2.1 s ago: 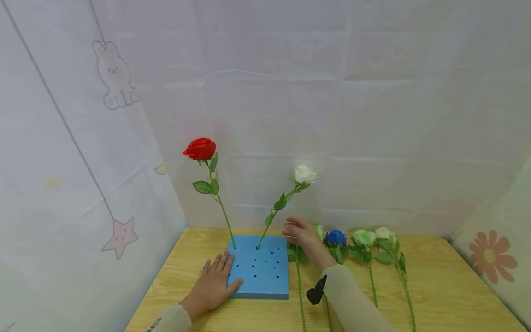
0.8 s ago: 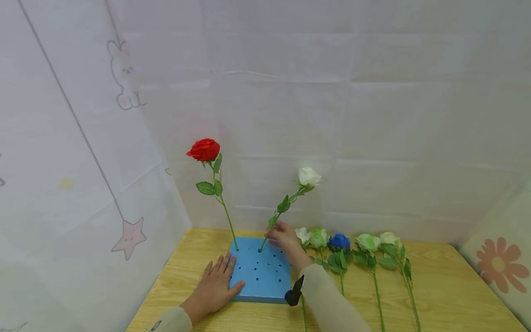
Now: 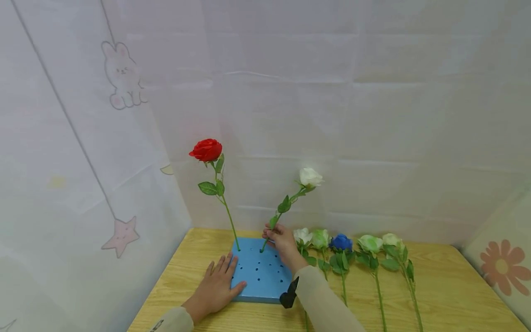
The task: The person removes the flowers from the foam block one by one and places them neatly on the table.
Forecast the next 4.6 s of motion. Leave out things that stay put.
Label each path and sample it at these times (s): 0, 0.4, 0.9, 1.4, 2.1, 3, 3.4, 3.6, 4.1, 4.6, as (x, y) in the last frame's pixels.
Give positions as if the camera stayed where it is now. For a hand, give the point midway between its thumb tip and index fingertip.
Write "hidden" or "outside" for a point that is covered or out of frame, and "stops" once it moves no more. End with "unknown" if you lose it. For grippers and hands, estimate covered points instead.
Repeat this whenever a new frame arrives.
white rose: (290, 203) (289, 199) (286, 195) (289, 192) (310, 192) (357, 205) (375, 215) (385, 219) (399, 229) (415, 239)
right hand: (259, 229) (260, 223) (261, 220) (271, 222) (296, 226) (338, 244) (357, 254) (368, 259) (387, 270) (403, 277)

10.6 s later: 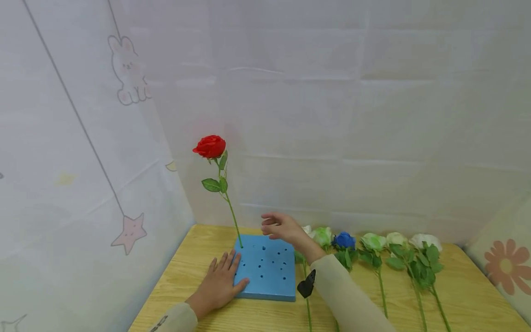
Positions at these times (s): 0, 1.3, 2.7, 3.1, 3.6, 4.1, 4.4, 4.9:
red rose: (223, 184) (223, 184) (226, 182) (228, 174) (245, 170) (256, 172) (267, 177) (279, 182)
right hand: (255, 222) (230, 218) (225, 219) (225, 214) (237, 211) (250, 214) (261, 219) (276, 225)

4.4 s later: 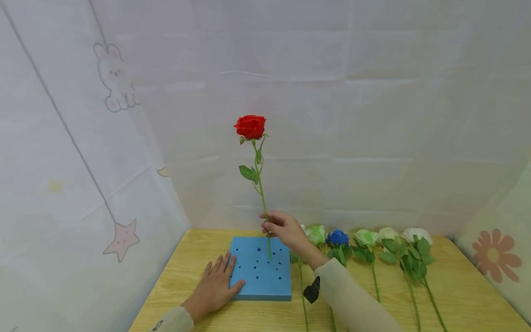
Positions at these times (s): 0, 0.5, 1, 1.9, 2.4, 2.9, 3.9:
red rose: (259, 179) (270, 183) (285, 189) (327, 205) (356, 215) (386, 224) hidden
right hand: (256, 220) (269, 226) (285, 233) (326, 253) (359, 265) (396, 276) unknown

